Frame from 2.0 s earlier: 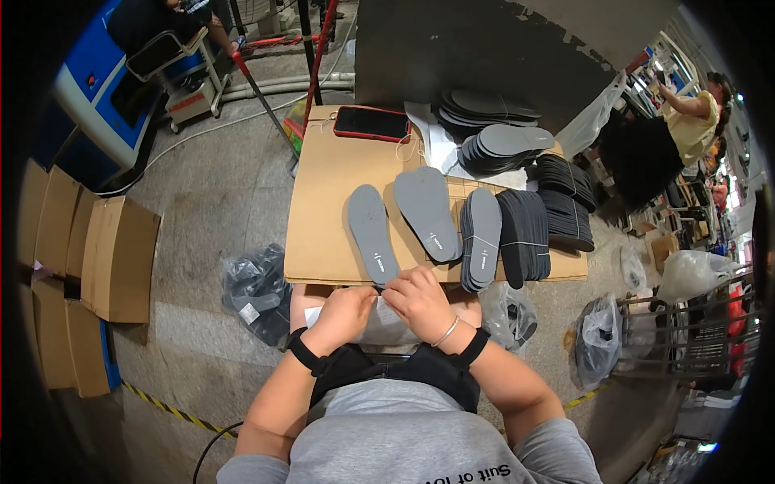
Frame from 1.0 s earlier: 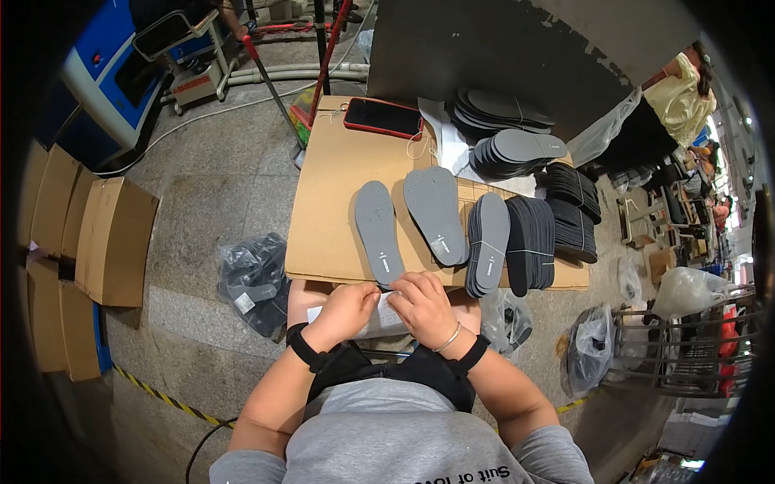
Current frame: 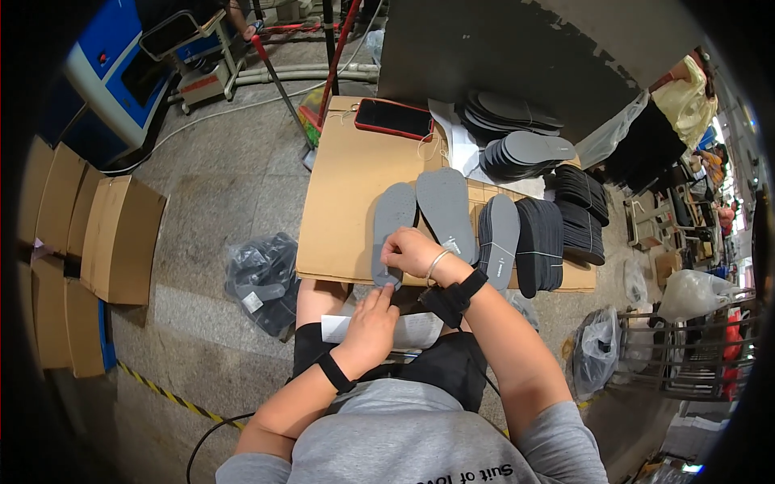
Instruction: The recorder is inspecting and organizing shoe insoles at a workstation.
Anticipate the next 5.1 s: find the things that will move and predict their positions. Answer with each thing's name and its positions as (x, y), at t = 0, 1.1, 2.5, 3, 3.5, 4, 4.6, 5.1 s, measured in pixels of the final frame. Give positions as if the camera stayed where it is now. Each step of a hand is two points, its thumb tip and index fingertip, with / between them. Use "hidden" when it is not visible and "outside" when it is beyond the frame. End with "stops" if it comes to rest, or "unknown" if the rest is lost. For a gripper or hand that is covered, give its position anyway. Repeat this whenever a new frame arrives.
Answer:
white sticker sheet: (395, 330) (393, 332) (391, 319) (390, 330) (391, 330) (392, 336) (388, 316) (389, 319)
gray insole: (392, 227) (391, 225) (449, 217) (449, 217) (449, 217) (449, 217) hidden hidden
gray insole: hidden hidden (387, 234) (387, 234) (387, 234) (385, 229) (447, 214) (447, 214)
left hand: (389, 323)/(390, 314) (391, 321)/(392, 315) (379, 306)/(381, 304) (386, 324)/(388, 318) (386, 323)/(387, 317) (384, 327)/(388, 321) (382, 301)/(382, 299) (381, 300)/(379, 298)
right hand: (385, 257)/(389, 259) (372, 257)/(383, 236) (402, 285)/(403, 279) (386, 270)/(389, 266) (383, 271)/(388, 264) (378, 263)/(392, 238) (408, 302)/(407, 289) (408, 305)/(404, 297)

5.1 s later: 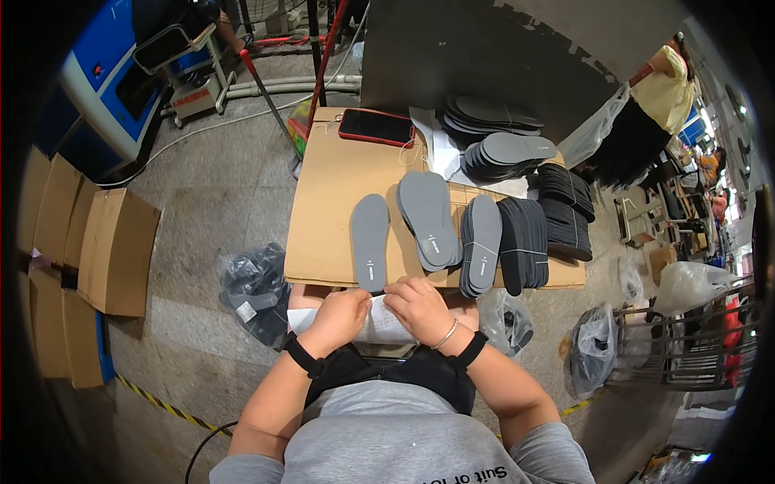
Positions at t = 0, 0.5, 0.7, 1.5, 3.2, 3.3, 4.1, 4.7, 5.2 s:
white sticker sheet: (377, 321) (378, 338) (378, 339) (381, 340) (371, 339) (373, 341) (374, 344) (374, 342) (371, 322)
gray insole: (369, 241) (369, 241) (369, 241) (370, 233) (429, 218) (429, 218) (429, 218) (429, 218) hidden
gray insole: hidden hidden hidden hidden (371, 237) (371, 237) (371, 237) (373, 231) (433, 206)
left hand: (368, 303)/(367, 301) (376, 326)/(378, 322) (374, 331)/(377, 322) (374, 332)/(379, 325) (376, 326)/(378, 321) (376, 328)/(378, 322) (373, 331)/(375, 325) (374, 329)/(374, 326) (367, 311)/(366, 307)
right hand: (395, 307)/(390, 299) (371, 272)/(374, 268) (370, 274)/(374, 271) (360, 265)/(374, 243) (375, 264)/(379, 260) (371, 262)/(376, 260) (369, 274)/(370, 270) (359, 268)/(371, 243) (414, 243)/(418, 217)

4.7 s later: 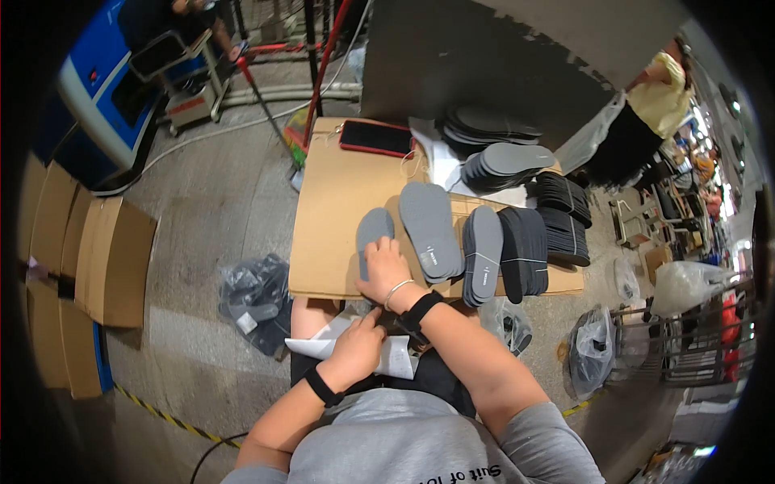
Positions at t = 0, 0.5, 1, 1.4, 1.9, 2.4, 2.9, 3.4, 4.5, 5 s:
white sticker sheet: (378, 353) (379, 339) (377, 278) (357, 213) (351, 193) stops
gray insole: (374, 244) (435, 220) (440, 219) (440, 219) hidden hidden hidden hidden hidden hidden
loose stack of gray insoles: (430, 232) (430, 232) (430, 232) (430, 232) (424, 226) (415, 233) (381, 251) (387, 291) (463, 315) (466, 318)
banded bundle of gray insoles: (482, 254) (482, 254) (482, 254) (482, 254) (482, 254) (482, 254) (482, 254) (454, 250) stops
left hand: (378, 341)/(377, 338) (372, 324)/(370, 321) (364, 258)/(368, 233) (332, 283)/(328, 255) (351, 270)/(348, 242) (368, 273)/(363, 255) (378, 264)/(366, 243) (367, 302)/(385, 273) (423, 317)/(446, 292) (444, 269)/(438, 252)
right hand: (360, 281)/(371, 255) (415, 255)/(419, 229) (381, 292)/(377, 287) (375, 203)/(372, 199) (417, 228)/(447, 206) (403, 249)/(446, 220) (445, 263)/(461, 244) (451, 263)/(468, 251) (468, 339)/(489, 278) (465, 329)/(463, 302)

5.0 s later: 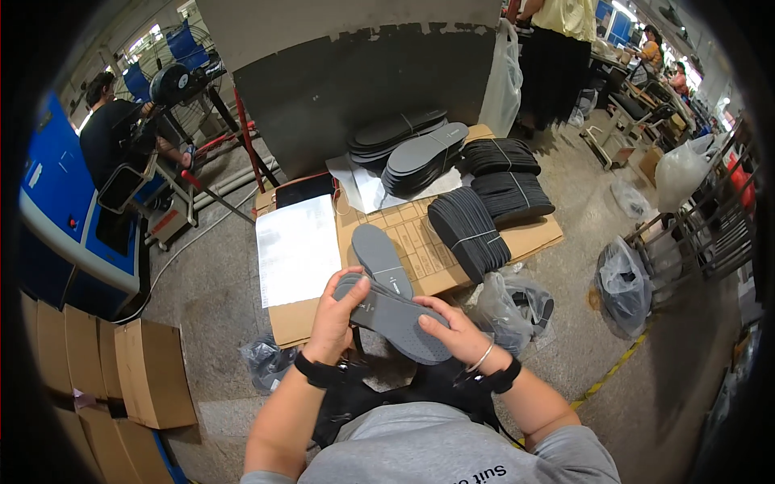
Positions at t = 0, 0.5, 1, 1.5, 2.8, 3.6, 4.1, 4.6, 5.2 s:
loose stack of gray insoles: (394, 319) (452, 280) (395, 264) (374, 275) (378, 272) (369, 276) (359, 284) (373, 272) hidden
banded bundle of gray insoles: (381, 261) (381, 268) (381, 273) (370, 281) (369, 276) (365, 280) (353, 287) (369, 278) (376, 257)
left hand: (366, 282)/(364, 269) (385, 271)/(376, 263) (374, 258)/(375, 250) (347, 232)/(345, 225) (333, 281)/(328, 274) (333, 247)/(325, 239) (323, 254)/(318, 245) (336, 253)/(322, 251) (347, 274)/(342, 273)
right hand: (420, 327)/(418, 302) (466, 298)/(459, 281) (412, 276)/(407, 260) (394, 291)/(402, 261) (386, 272)/(394, 264) (382, 283)/(387, 256) (371, 291)/(374, 260) (381, 278)/(387, 250) (397, 255)/(396, 262)

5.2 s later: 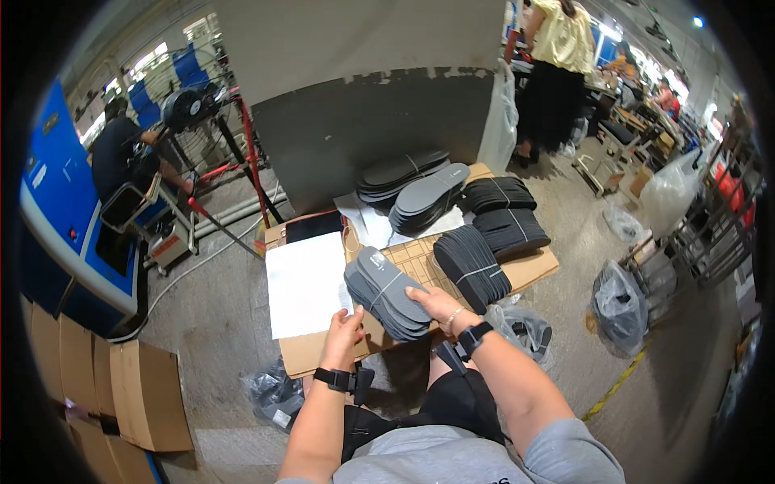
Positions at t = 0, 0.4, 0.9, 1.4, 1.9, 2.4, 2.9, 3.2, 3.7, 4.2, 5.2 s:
banded bundle of gray insoles: (387, 293) (378, 313) (390, 316) (535, 209) (498, 182) stops
banded bundle of dark insoles: (471, 267) (471, 267) (471, 267) (471, 267) (471, 267) (471, 267) (464, 265) (416, 288) (389, 345) stops
left hand: (357, 309)/(352, 308) (358, 311)/(368, 303) (359, 315)/(377, 304) (381, 330)/(387, 332) (386, 353)/(385, 348) (389, 360)/(390, 357) (394, 364)/(394, 357) (384, 340)/(374, 324) (380, 355)/(370, 322) (385, 346)/(359, 308) (375, 344)/(345, 308)
right hand: (406, 291)/(404, 298) (412, 311)/(398, 316) (416, 332)/(398, 331) (537, 213)/(533, 216) (480, 179)/(503, 182) (494, 190)/(523, 182) (458, 291)/(488, 249) (419, 324)/(456, 263) (394, 353)/(395, 297) (394, 355)/(402, 297) (391, 355)/(400, 294)

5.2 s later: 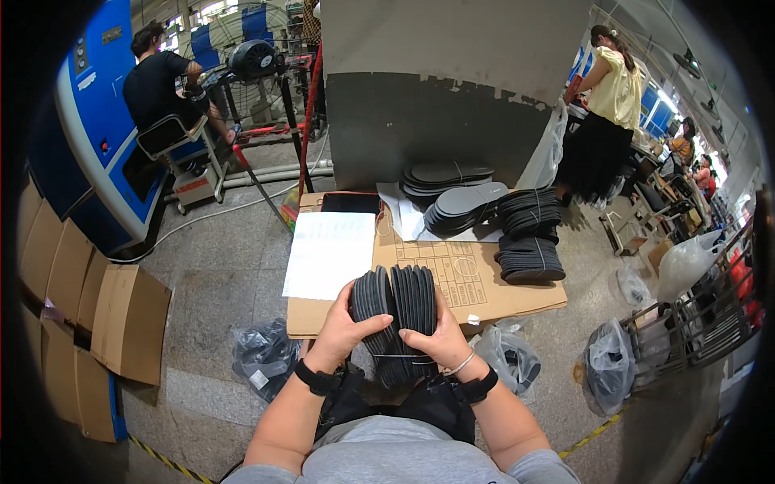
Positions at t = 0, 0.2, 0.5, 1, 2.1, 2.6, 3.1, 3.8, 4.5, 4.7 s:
white sticker sheet: (329, 254) (329, 254) (329, 254) (329, 254) (329, 254) (329, 254) (329, 254) (329, 253) (317, 222) (318, 242)
banded bundle of dark insoles: (398, 321) (402, 312) (397, 301) (394, 293) (396, 296) (424, 276) (454, 281) (456, 269) stops
stack of gray insoles: (371, 315) (373, 309) (366, 306) (390, 312) (410, 323) (416, 294) (337, 294) (306, 311) (362, 289) (361, 291)
left hand: (390, 320)/(368, 281) (388, 322)/(366, 281) (384, 321)/(359, 280) (356, 302)/(336, 270) (347, 298)/(323, 264) (299, 278)/(273, 244) (278, 291)/(280, 264) (293, 316)/(290, 299) (363, 271)/(357, 261) (333, 271)/(329, 255)
right hand: (402, 334)/(423, 281) (402, 328)/(423, 276) (399, 325)/(435, 273) (391, 324)/(415, 268) (388, 315)/(412, 275) (401, 306)/(426, 270) (454, 283)/(472, 273) (363, 310)/(362, 304) (380, 257)/(377, 248) (384, 277)/(381, 265)

